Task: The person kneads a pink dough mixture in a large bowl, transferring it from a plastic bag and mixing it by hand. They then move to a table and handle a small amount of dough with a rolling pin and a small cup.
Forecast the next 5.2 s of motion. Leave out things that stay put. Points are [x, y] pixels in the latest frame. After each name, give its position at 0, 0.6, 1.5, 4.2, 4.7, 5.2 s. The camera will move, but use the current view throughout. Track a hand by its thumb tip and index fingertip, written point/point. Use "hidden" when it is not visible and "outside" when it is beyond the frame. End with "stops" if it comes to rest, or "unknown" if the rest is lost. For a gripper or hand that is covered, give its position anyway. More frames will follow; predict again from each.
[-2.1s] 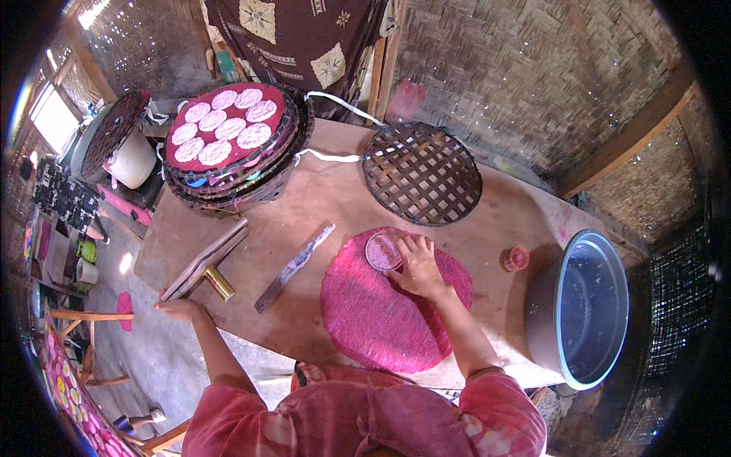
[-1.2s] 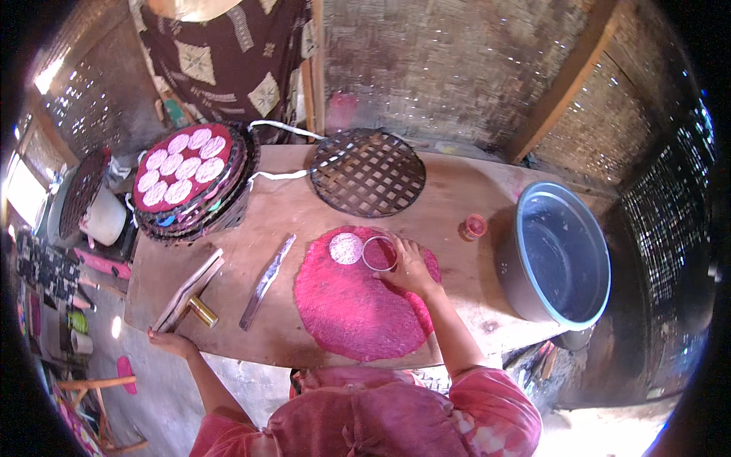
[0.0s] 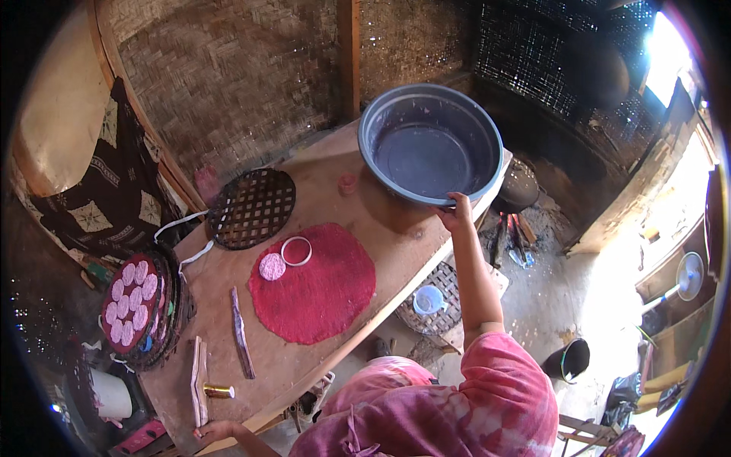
blue-grey plastic basin: [429, 146] [503, 252] [455, 308] hidden hidden hidden
left hand: [194, 431]/[194, 431] [191, 421]/[189, 425] [384, 350]/[367, 326] unknown
right hand: [450, 192]/[444, 192] [486, 327]/[481, 316] [498, 349]/[486, 346] [592, 252]/[591, 257] [586, 229]/[585, 233] [591, 273]/[590, 276]

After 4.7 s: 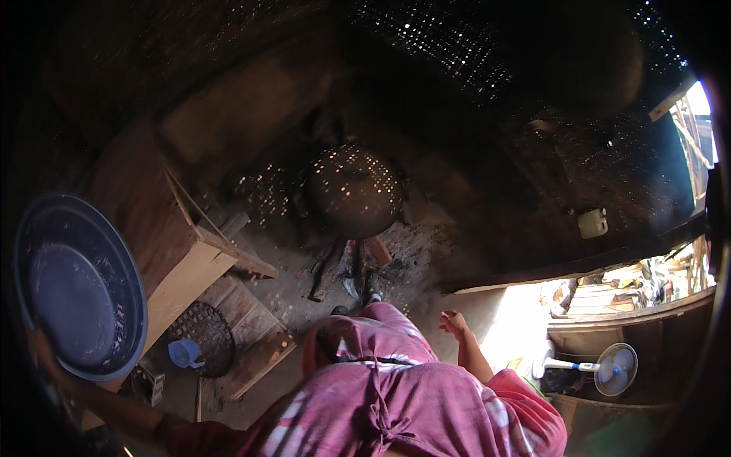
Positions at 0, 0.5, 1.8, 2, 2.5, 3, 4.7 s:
blue-grey plastic basin: hidden hidden [353, 433] [364, 437] [378, 383] [413, 387] outside
right hand: [440, 314]/[440, 315] [440, 359]/[438, 361] [364, 379]/[378, 377] [386, 399]/[385, 398] [392, 365]/[399, 362] [427, 372]/[423, 371] outside

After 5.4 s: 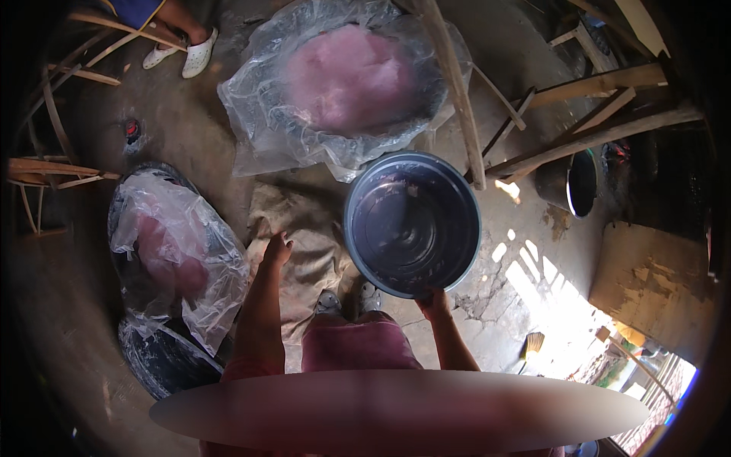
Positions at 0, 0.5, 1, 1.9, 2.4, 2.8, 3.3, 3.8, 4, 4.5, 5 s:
blue-grey plastic basin: [412, 225] [406, 205] [399, 209] stops
clear plastic sheet: [343, 89] [343, 89] [343, 89] [339, 66] [348, 60] [344, 51] [353, 59] [351, 59] [349, 60] [354, 54] [345, 52]
lump of pink dough: hidden hidden hidden hidden hidden hidden [334, 128] [336, 144] [333, 146] [322, 125] [394, 195]
left hand: [293, 240]/[286, 230] [288, 240]/[280, 242] [289, 194]/[287, 187] [295, 77]/[290, 56] [287, 75]/[287, 61] [284, 75]/[286, 63] [283, 74]/[285, 64] [281, 74]/[287, 66] [279, 77]/[287, 69] stops
right hand: [429, 283]/[425, 278] [425, 259]/[419, 253] [434, 238]/[437, 237] [387, 29]/[388, 32] [343, 76]/[350, 78] [425, 7]/[426, 9] [371, 110]/[369, 122] [351, 126]/[345, 136] [348, 128]/[340, 139] [331, 108]/[316, 115] [385, 199]/[392, 206]

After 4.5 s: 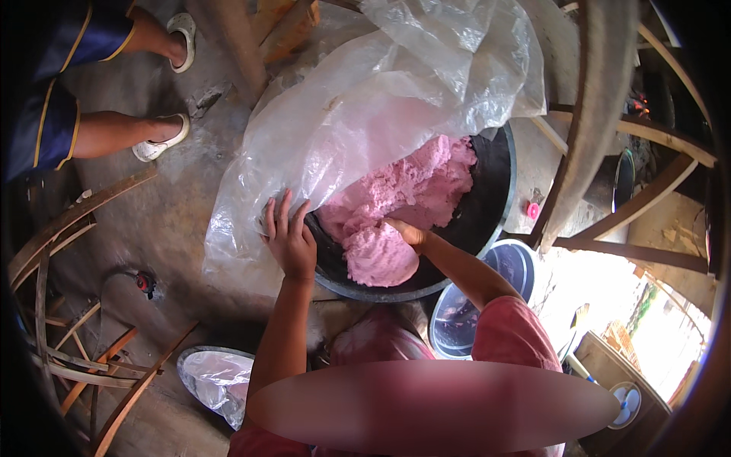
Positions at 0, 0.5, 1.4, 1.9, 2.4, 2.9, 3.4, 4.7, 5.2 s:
lump of pink dough: [380, 255] [473, 303] [455, 298] [455, 298] hidden hidden hidden hidden hidden
lump of pink dough: hidden hidden [362, 219] [360, 225] [464, 314] [463, 296] hidden hidden hidden
lump of pink dough: hidden hidden hidden hidden hidden hidden [382, 198] [468, 297] [463, 296]
right hand: [379, 222]/[363, 233] [465, 311]/[469, 306] [346, 192]/[344, 191] [349, 208]/[347, 210] [470, 312]/[456, 292] [442, 192]/[436, 183] [374, 178]/[374, 172] [469, 325]/[472, 300] [432, 188]/[438, 186]

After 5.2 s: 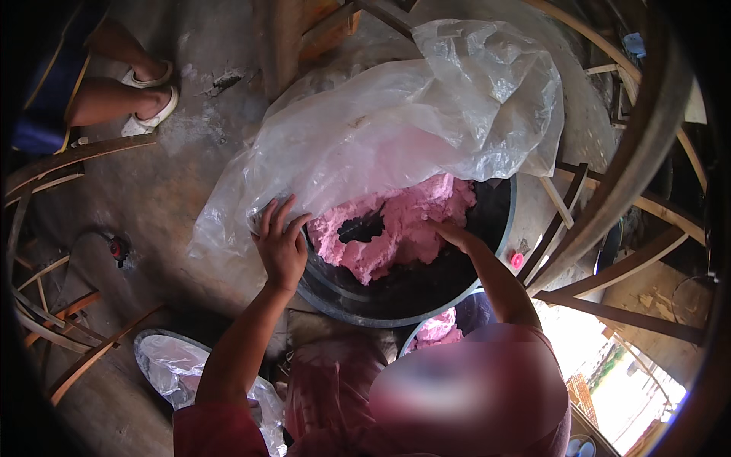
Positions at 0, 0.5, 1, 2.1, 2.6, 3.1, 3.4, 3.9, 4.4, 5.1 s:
clear plastic sheet: [379, 128] [367, 138] [375, 132] [398, 139] [385, 131] [377, 134] [377, 134] [374, 134] [373, 137] [370, 144]
lump of pink dough: [400, 242] [378, 251] [365, 261] [439, 335] stops
large lump of pink dough: hidden hidden hidden [430, 211] [421, 210] [412, 211] [399, 241] [390, 243] [398, 244] [361, 244]
right hand: [426, 221]/[432, 221] [395, 224]/[380, 231] [360, 262]/[353, 257] [449, 218]/[460, 218] [428, 173]/[425, 193] [415, 192]/[427, 188] [383, 261]/[396, 247] [368, 223]/[382, 220] [426, 218]/[437, 222] [357, 240]/[356, 241]

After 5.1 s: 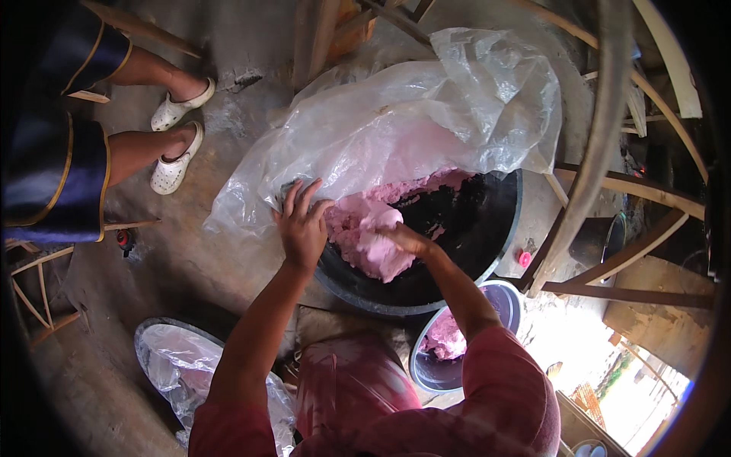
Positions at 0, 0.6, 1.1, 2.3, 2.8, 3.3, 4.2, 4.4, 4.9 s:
blue-grey plastic basin: [460, 338] [460, 338] [460, 338] [457, 323] [478, 338] [498, 331] [499, 334] [505, 338] [480, 325]
clear plastic sheet: [388, 131] [401, 147] [402, 122] [380, 182] stops
large lump of pink dough: [375, 238] [409, 275] [456, 311] [487, 317] stops
left hand: [316, 212]/[329, 205] [398, 262]/[413, 251] [327, 117]/[304, 78] [415, 298]/[397, 279] [432, 335]/[412, 320] [462, 306]/[449, 297] [460, 309]/[448, 300] [456, 313]/[443, 304] [451, 317]/[435, 309]
right hand: [371, 232]/[370, 235] [402, 335]/[413, 317] [433, 350]/[449, 335] [474, 351]/[494, 351] [502, 355]/[521, 358] [512, 352]/[526, 352] [511, 354]/[526, 354] [538, 340]/[554, 340] [588, 257]/[599, 245]

